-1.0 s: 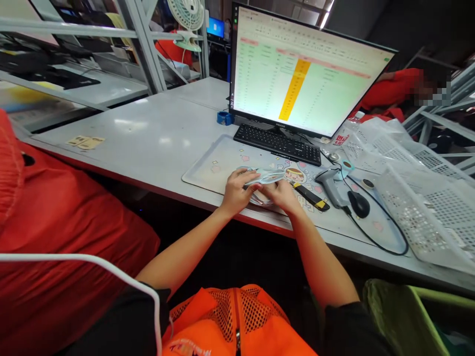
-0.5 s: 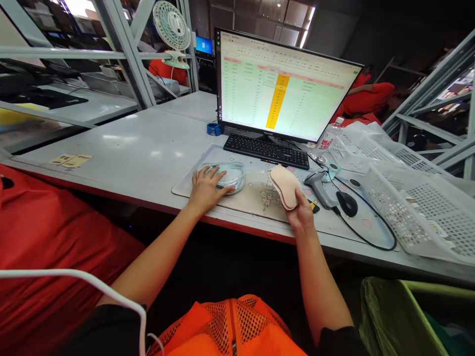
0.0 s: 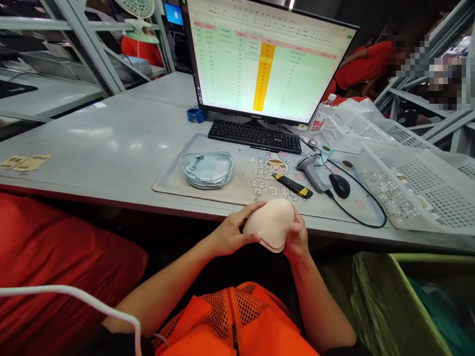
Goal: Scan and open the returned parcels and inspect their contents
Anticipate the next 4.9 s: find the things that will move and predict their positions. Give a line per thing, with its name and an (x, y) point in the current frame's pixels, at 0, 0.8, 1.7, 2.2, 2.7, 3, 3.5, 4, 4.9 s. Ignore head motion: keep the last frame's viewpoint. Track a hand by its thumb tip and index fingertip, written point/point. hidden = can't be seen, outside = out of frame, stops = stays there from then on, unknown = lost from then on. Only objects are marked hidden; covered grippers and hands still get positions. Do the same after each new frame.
clear zip pouch with light blue trim: (208, 169) (208, 169) (208, 169) (208, 169) (209, 169) (211, 170) (229, 174) (231, 178) (230, 179)
beige adhesive bra: (269, 223) (240, 207) (254, 221) (261, 227) (271, 193) (264, 177) (233, 173) (231, 177) (230, 179)
left hand: (264, 236)/(266, 203) (222, 202)/(236, 182) (248, 234)/(252, 194) (256, 248)/(258, 198) (221, 194)/(213, 157) (206, 179)/(205, 160) (225, 187)/(220, 165) (229, 192)/(221, 167) (223, 183)/(214, 163)
right hand: (295, 226)/(276, 206) (275, 238)/(272, 222) (295, 225)/(273, 214) (269, 224)/(271, 207) (283, 189)/(289, 182) (275, 171)/(280, 166) (240, 168)/(243, 162) (239, 180)/(239, 174) (257, 186)/(251, 177)

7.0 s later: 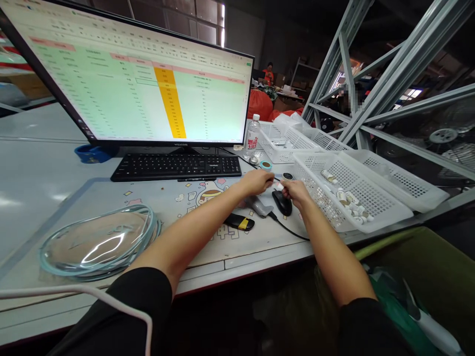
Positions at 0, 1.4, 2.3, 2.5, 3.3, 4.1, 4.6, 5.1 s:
small white label sticker: (278, 185) hidden (173, 238) (182, 237) (173, 243) (181, 246) (175, 251) (176, 251)
black marker pen: (197, 179) (197, 179) (197, 179) (197, 179) (190, 212) (185, 214) (195, 227) (194, 226)
black computer mouse: (282, 203) (286, 191) (287, 204) stops
left hand: (269, 183)/(270, 184) (268, 210)/(275, 209) (158, 251)/(166, 235) (170, 241)/(178, 238) (151, 255)/(167, 241) (175, 283)/(175, 270) (161, 286)/(167, 279) (154, 292)/(167, 283)
right hand: (280, 177)/(286, 187) (281, 192)/(282, 197) (159, 250)/(171, 251) (195, 209)/(194, 212) (178, 218)/(186, 216) (157, 238)/(164, 231) (172, 247)/(171, 249) (171, 248)/(170, 250)

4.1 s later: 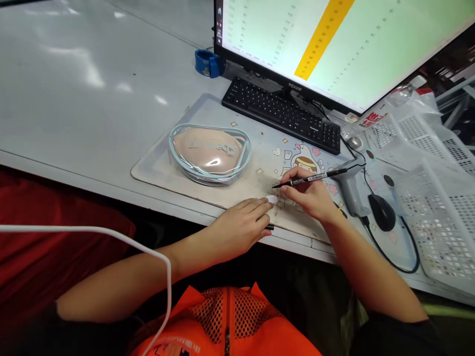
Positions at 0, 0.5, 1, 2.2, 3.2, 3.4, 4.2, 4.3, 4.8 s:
clear zip pouch with light blue trim: (209, 154) (209, 154) (209, 154) (209, 154) (209, 154) (209, 154) (209, 154) (216, 151) (218, 143)
beige adhesive bra: (209, 151) (209, 151) (209, 151) (209, 151) (209, 151) (209, 151) (209, 151) (219, 153) (219, 141)
black marker pen: (310, 178) (308, 196) (312, 196) (319, 201) (325, 210) (302, 214) (288, 151) stops
left hand: (271, 232)/(269, 219) (266, 230)/(264, 223) (257, 231)/(263, 227) (256, 231)/(261, 230) (266, 224)/(263, 222) (267, 231)/(265, 224) (239, 207)/(239, 192) (230, 191)/(223, 160) (203, 162)/(203, 134)
right hand: (278, 188)/(282, 183) (273, 199)/(273, 200) (272, 199)/(273, 201) (275, 200)/(276, 204) (324, 198)/(289, 218) (293, 212)/(266, 224) (307, 149)/(310, 142) (292, 178)/(289, 170) (278, 199)/(277, 200)

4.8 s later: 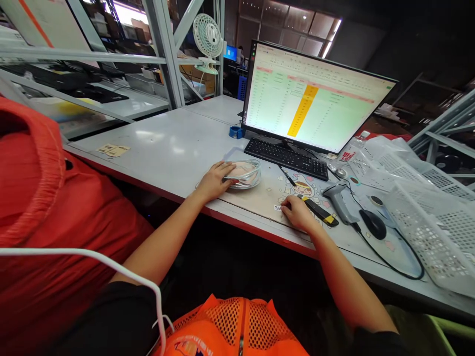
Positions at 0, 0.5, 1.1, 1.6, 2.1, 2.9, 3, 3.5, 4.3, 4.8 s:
clear zip pouch with light blue trim: (240, 175) (245, 180) (258, 188) (257, 185) (273, 198) (271, 199) (272, 199) (271, 199) (270, 201) (266, 209)
beige adhesive bra: (241, 173) (245, 178) (257, 185) (256, 183) (273, 197) (271, 198) (272, 198) (271, 198) (271, 200) (266, 208)
small white label sticker: (278, 208) (277, 208) (283, 200) hidden hidden (280, 195) (280, 194) (280, 194) (263, 193) hidden
left hand: (235, 180)/(235, 166) (240, 182)/(240, 170) (251, 196)/(251, 175) (249, 194)/(245, 170) (271, 217)/(271, 196) (268, 220)/(269, 196) (268, 219)/(269, 196) (267, 218)/(267, 198) (266, 224)/(266, 203) (267, 199)/(258, 190)
right hand: (283, 207)/(282, 208) (281, 210)/(281, 208) (281, 201)/(282, 203) (264, 182)/(264, 183) (268, 189)/(278, 191) (270, 194)/(272, 193) (270, 194)/(273, 193) (266, 205)/(272, 196) (280, 218)/(282, 196) (288, 217)/(282, 206)

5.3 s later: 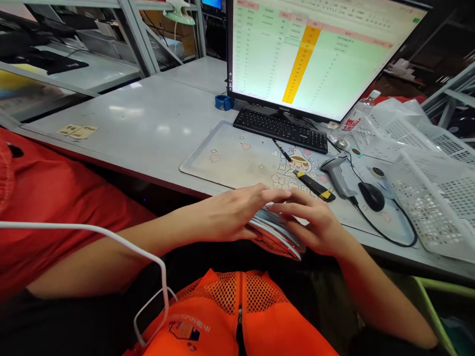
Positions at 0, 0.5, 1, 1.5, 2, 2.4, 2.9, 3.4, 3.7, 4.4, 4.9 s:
clear zip pouch with light blue trim: (275, 234) (270, 234) (269, 231) (270, 247) (253, 206) (255, 182) (260, 165) (262, 175) stops
beige adhesive bra: (273, 239) (269, 238) (268, 232) (267, 244) (253, 204) (255, 181) (260, 165) (261, 173) stops
small white label sticker: hidden hidden hidden hidden hidden (247, 175) (253, 170) (258, 166) stops
left hand: (265, 234)/(290, 196) (267, 241)/(289, 167) (270, 232)/(284, 164) (268, 243)/(293, 184) (252, 189)/(252, 176) (247, 163)/(241, 159) (254, 152)/(248, 155) (263, 122)/(260, 125) (260, 128)/(255, 117) (260, 131)/(255, 120) (259, 130)/(253, 121)
right hand: (287, 218)/(269, 212) (264, 230)/(244, 205) (272, 202)/(268, 207) (273, 216)/(266, 221) (302, 200)/(297, 207) (273, 217)/(268, 224) (253, 197)/(253, 199) (363, 190)/(367, 183) (359, 194)/(362, 185) stops

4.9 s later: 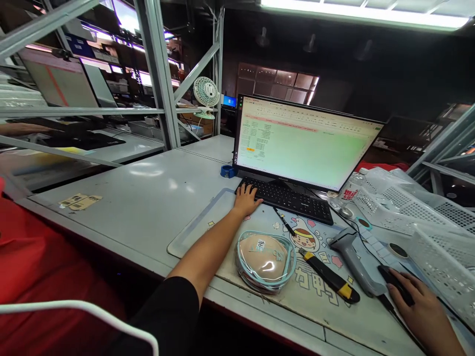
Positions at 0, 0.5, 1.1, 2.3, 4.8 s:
black computer mouse: (396, 285) (395, 284) (395, 283) (397, 285) (456, 321)

